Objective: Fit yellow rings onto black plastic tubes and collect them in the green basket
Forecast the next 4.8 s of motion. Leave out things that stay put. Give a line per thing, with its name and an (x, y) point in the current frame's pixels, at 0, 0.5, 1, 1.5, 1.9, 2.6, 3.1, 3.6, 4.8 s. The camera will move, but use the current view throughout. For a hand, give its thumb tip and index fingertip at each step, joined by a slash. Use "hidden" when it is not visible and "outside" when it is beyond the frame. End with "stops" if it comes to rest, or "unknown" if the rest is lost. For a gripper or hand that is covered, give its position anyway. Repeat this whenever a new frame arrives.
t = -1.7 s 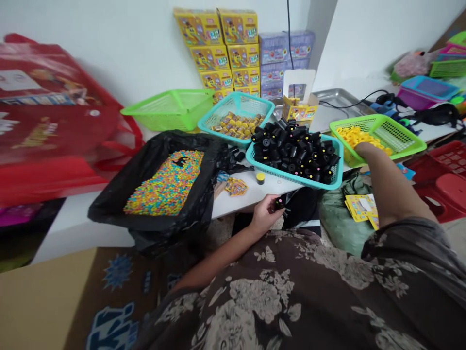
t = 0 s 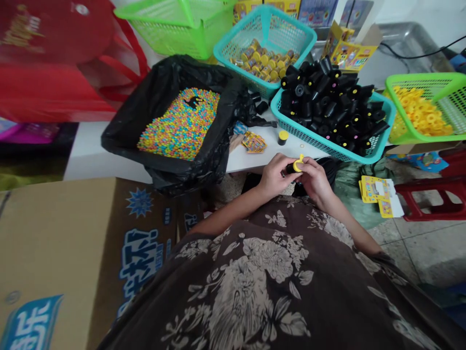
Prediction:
black plastic tube: (291, 168) (292, 173) (288, 169) (283, 171) (291, 148) (287, 146) stops
yellow ring cap: (298, 165) (297, 168) (290, 164) (286, 166) (289, 144) stops
black plastic tube: hidden hidden hidden hidden hidden hidden hidden (326, 94) (184, 123)
left hand: (301, 173)/(297, 164) (299, 161)/(291, 171) (291, 155)/(285, 169) (288, 154)/(281, 170) (275, 143)/(273, 156) (276, 156)/(269, 166) (277, 155)/(270, 164) (281, 153)/(274, 161) (279, 155)/(277, 158)
right hand: (295, 164)/(299, 165) (295, 164)/(299, 166) (290, 167)/(291, 156) (284, 170)/(281, 170) (287, 146)/(288, 146) (414, 110)/(414, 112) (343, 131)/(351, 130) (313, 101)/(323, 88) (187, 138)/(184, 125)

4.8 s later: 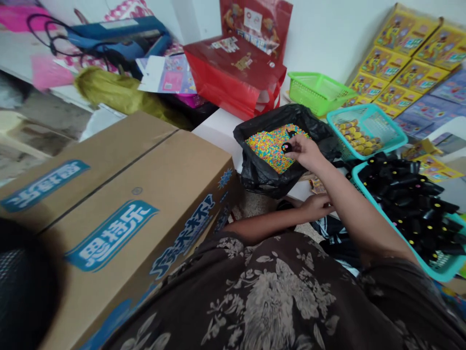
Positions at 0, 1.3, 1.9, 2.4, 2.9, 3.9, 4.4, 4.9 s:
black plastic tube: (288, 148) (339, 212) (335, 216) (335, 218) (338, 218) (339, 226) (341, 230) (339, 227)
yellow ring cap: hidden hidden hidden hidden outside (344, 227) (346, 233) (345, 225)
left hand: (336, 208)/(333, 208) (343, 219)/(343, 206) (338, 223)/(338, 212) (341, 227)/(339, 215) (341, 226)/(343, 216) (345, 222)/(340, 220) (349, 225)/(336, 227) (353, 232)/(339, 226)
right hand: (282, 157)/(286, 148) (390, 221)/(388, 221) unknown

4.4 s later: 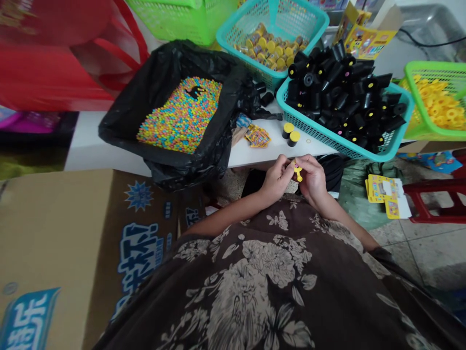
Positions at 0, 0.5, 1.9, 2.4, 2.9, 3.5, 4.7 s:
black plastic tube: (292, 171) (291, 168) (290, 172) (284, 165) (286, 169) (288, 166) (291, 172)
yellow ring cap: (298, 171) (295, 164) (293, 168) (292, 159) (293, 166) (294, 163) (293, 168)
left hand: (297, 162)/(288, 170) (301, 167)/(292, 167) (291, 156)/(288, 167) (292, 167)/(286, 166) (299, 175)/(286, 170) (297, 171)/(292, 156) (294, 163)/(286, 170)
right hand: (293, 158)/(298, 164) (294, 156)/(293, 160) (289, 155)/(291, 162) (287, 164)/(291, 160) (291, 171)/(287, 164) (292, 163)/(291, 158) (292, 163)/(293, 165)

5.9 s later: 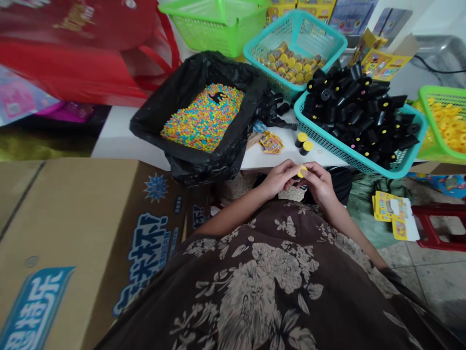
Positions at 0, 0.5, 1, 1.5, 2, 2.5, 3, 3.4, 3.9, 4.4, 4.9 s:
black plastic tube: (299, 176) (303, 167) (304, 166) (305, 166) (304, 165) (287, 157) (288, 161) (301, 155) (296, 163) stops
yellow ring cap: (301, 172) (300, 162) (300, 160) (301, 160) (300, 159) (282, 151) (289, 155) (308, 148) (301, 154) (299, 154) (295, 154)
colorful printed label: hidden hidden hidden hidden hidden (270, 145) (279, 148) (281, 158) (285, 169) (285, 171) (289, 174)
left hand: (305, 165)/(295, 175) (257, 140)/(259, 138) (256, 131)/(261, 130) (269, 137)/(267, 139) (269, 138)/(266, 140) (270, 134)/(264, 140) (283, 145)/(280, 151) (290, 157)/(275, 162) (295, 173)/(287, 169) (295, 172)/(288, 168) (293, 164)/(289, 164)
right hand: (298, 174)/(301, 170) (290, 165)/(297, 164) (291, 163)/(297, 163) (291, 164)/(297, 163) (291, 163)/(297, 163) (272, 158)/(276, 153) (278, 162)/(286, 160) (298, 156)/(301, 153) (294, 162)/(296, 153) (287, 163)/(295, 153) (294, 158)/(292, 158)

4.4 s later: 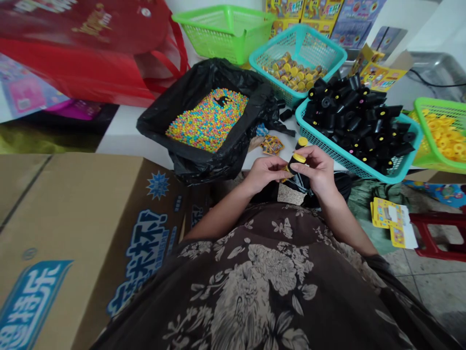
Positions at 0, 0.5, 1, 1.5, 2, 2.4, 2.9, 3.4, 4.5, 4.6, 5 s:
yellow ring cap: (299, 157) (295, 158) (298, 159) (294, 165) (298, 166) (296, 165) (297, 165) (295, 167) (295, 166) (294, 167) (293, 169)
colorful printed label: (285, 173) (289, 176) (289, 177) (288, 178) (287, 170) (289, 163) (294, 157) stops
left hand: (295, 175)/(288, 171) (293, 166)/(289, 166) (295, 168)/(291, 170) (294, 162)/(293, 167) (293, 158)/(290, 162) (291, 154)/(290, 153) (292, 152)/(295, 154) (294, 154)/(296, 159) (293, 155)/(295, 159) (293, 155)/(294, 159) (297, 158)/(294, 165)
right hand: (288, 165)/(295, 157) (295, 160)/(292, 161) (298, 163)/(294, 158) (288, 173)/(288, 164) (288, 171)/(291, 161) (290, 170)/(292, 157) (295, 168)/(295, 156) (293, 169)/(293, 159) (295, 169)/(295, 161) (294, 169)/(293, 162) (296, 171)/(291, 165)

